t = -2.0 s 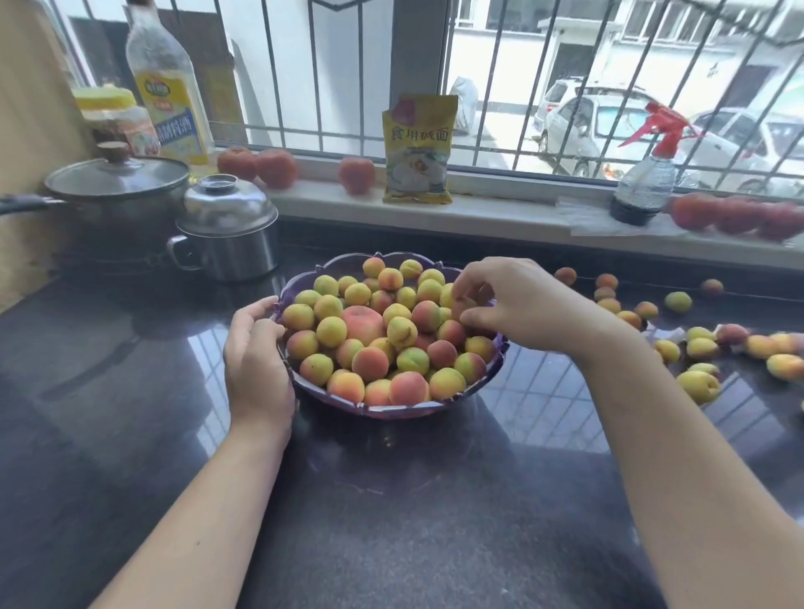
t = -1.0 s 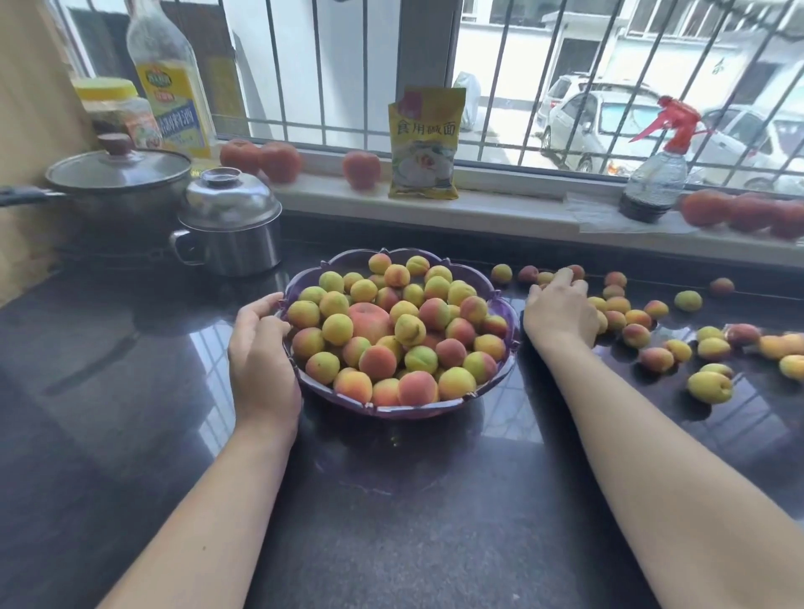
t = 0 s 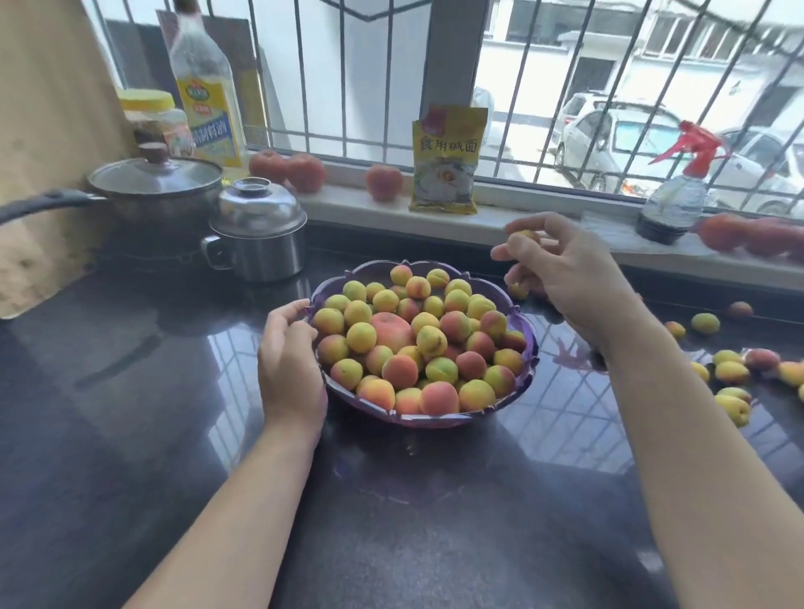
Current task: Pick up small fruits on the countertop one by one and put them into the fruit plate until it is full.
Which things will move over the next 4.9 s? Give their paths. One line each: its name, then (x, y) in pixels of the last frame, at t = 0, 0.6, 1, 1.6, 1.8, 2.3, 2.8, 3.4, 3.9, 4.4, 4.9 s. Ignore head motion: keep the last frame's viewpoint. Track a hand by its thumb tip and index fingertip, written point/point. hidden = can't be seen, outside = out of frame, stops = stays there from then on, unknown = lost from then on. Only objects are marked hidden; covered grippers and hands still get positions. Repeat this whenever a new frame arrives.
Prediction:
small yellow apricot: (525, 239) (440, 269) (439, 274) (428, 298) (428, 303) (431, 304) (434, 314) stops
red and yellow-green apricot: (518, 289) (518, 289) (518, 289) (518, 289) (518, 289) (518, 289) (518, 289) (514, 291) (529, 281) (417, 279) (426, 292)
right hand: (515, 235)/(509, 232) (441, 275)/(430, 268) (453, 275)/(429, 266) (434, 303)/(421, 289) (429, 302)/(427, 300) (436, 286)/(433, 292) (551, 330)/(543, 310) (511, 296)/(511, 284) (524, 280)/(519, 268) (429, 282)/(432, 271) (561, 283)/(547, 273)

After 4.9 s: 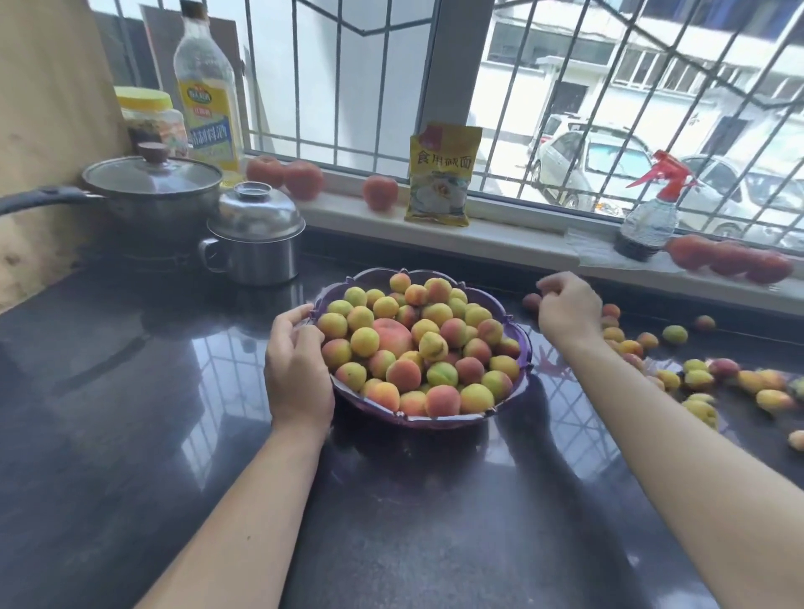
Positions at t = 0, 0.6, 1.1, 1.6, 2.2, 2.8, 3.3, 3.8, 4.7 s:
purple fruit bowl: (420, 349) (420, 349) (422, 351) (443, 378) (433, 373) (443, 367) stops
small green apricot: hidden hidden (563, 333) (485, 292) (407, 346) (411, 339) stops
dark red apricot: (533, 303) (533, 303) (533, 303) (533, 303) (533, 303) (533, 303) (524, 305) (572, 308) (453, 367)
left hand: (314, 334)/(320, 307) (313, 334)/(319, 309) (324, 339)/(320, 301) (279, 354)/(303, 352) (331, 343)/(339, 319) (331, 346)/(361, 330) (335, 349)/(367, 338) (336, 347)/(362, 345) (336, 343)/(356, 341)
right hand: (549, 294)/(535, 284) (542, 311)/(551, 301) (547, 327)/(543, 325) (488, 306)/(487, 276) (424, 333)/(400, 342) (547, 338)/(536, 321) (525, 314)/(520, 303) (563, 304)/(561, 290) (441, 358)/(429, 340)

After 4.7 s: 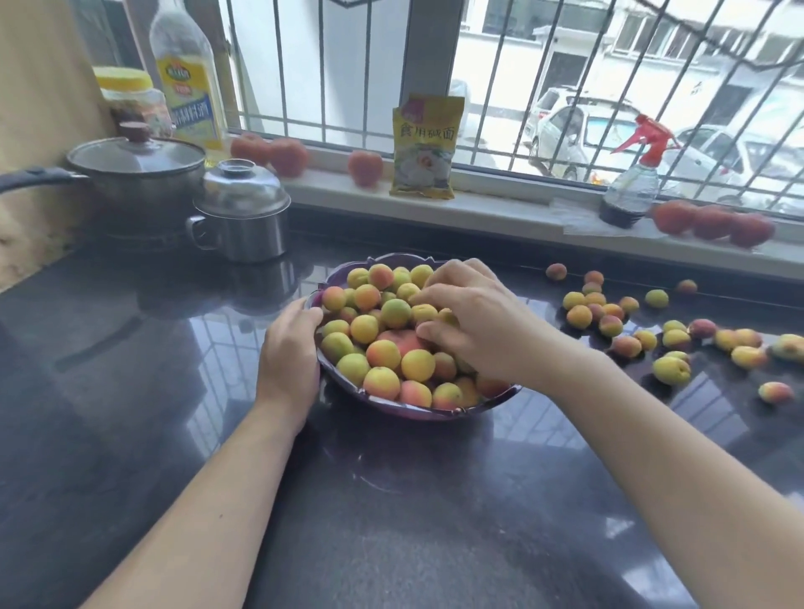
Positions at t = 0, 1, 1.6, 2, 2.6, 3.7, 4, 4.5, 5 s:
dark red apricot: (433, 329) (467, 325) stops
orange-yellow apricot: (579, 316) hidden (582, 320) (550, 245) (497, 290) stops
pink and green apricot: (627, 347) (627, 347) (627, 347) (627, 347) (627, 347) (627, 347) (624, 343) (620, 342) (625, 318)
left hand: (319, 307)/(340, 307) (356, 311)/(369, 314) (355, 313)/(367, 317) (354, 313)/(368, 316) (356, 314)/(373, 314) (356, 314)/(371, 317) (356, 313)/(374, 315) stops
right hand: (419, 319)/(409, 303) (569, 320)/(567, 320) (580, 318)/(574, 310) (542, 260)/(533, 229) (505, 276)/(492, 266) (637, 366)/(644, 340) (625, 349)/(628, 336) (603, 331)/(618, 333) (599, 316)/(611, 295)

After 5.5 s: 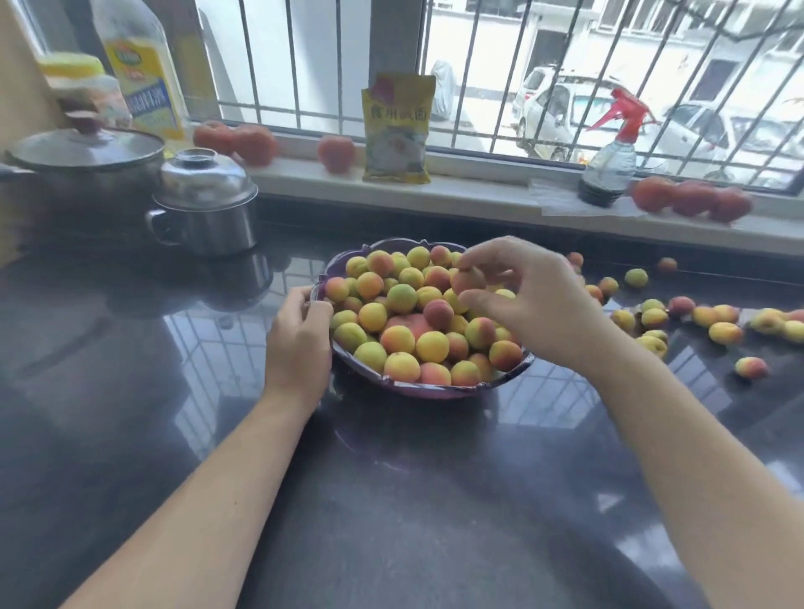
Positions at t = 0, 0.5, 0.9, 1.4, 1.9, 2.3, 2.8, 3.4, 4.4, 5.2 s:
pink and green apricot: (469, 280) (403, 314) stops
round yellow apricot: (553, 284) (553, 284) (551, 283) (548, 281) (545, 279) (530, 209) (425, 279) (428, 286) stops
red and green apricot: (589, 307) (589, 307) (589, 307) (589, 307) (589, 307) (589, 307) (589, 307) hidden (583, 321) (434, 318)
right hand: (461, 295)/(456, 266) (396, 299)/(383, 293) (529, 248)/(514, 244) (527, 296)/(530, 281) (545, 289)/(546, 264) (519, 220)/(520, 191) (416, 268)/(423, 268) (564, 259)/(552, 255) (581, 316)/(577, 300) (431, 328)/(420, 297)

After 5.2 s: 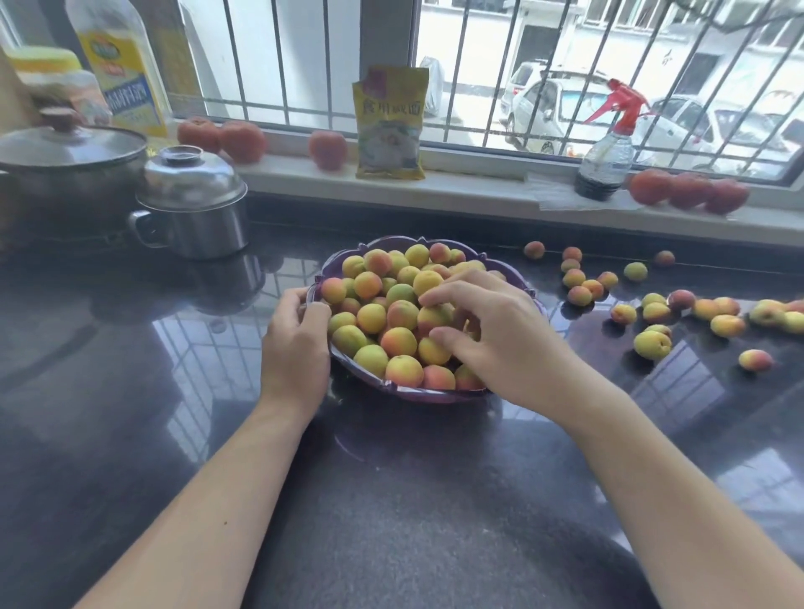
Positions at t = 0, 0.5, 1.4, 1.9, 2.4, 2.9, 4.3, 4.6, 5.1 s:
rosy apricot: (579, 296) (573, 298) (566, 299) (569, 251) (471, 319) (464, 323) stops
large yellow-green apricot: (652, 344) (652, 344) (652, 344) (652, 344) (652, 344) (652, 344) (638, 353) (628, 325) (489, 294)
right hand: (433, 329)/(421, 297) (519, 262)/(505, 248) (565, 300)/(564, 287) (560, 255)/(573, 235) (467, 320)/(464, 306) (459, 320)/(474, 318) (629, 348)/(628, 332) (607, 322)/(607, 299) (484, 294)/(475, 270)

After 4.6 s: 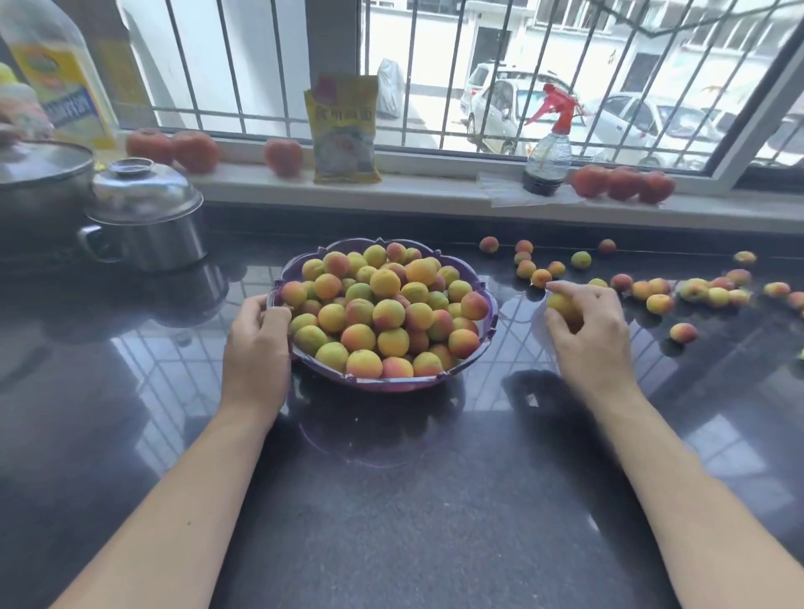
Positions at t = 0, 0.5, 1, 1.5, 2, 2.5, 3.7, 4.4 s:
large yellow-green apricot: (563, 308) (438, 288) (435, 294) (441, 293) stops
small yellow-green apricot: (590, 312) (590, 312) (590, 312) (590, 312) (590, 312) (590, 312) (456, 258) (416, 292)
right hand: (550, 306)/(549, 286) (436, 288)/(426, 266) (451, 281)/(432, 251) (442, 300)/(436, 271) (453, 294)/(434, 277) (476, 274)/(450, 255) (466, 263)/(444, 249) (438, 272)/(430, 257)

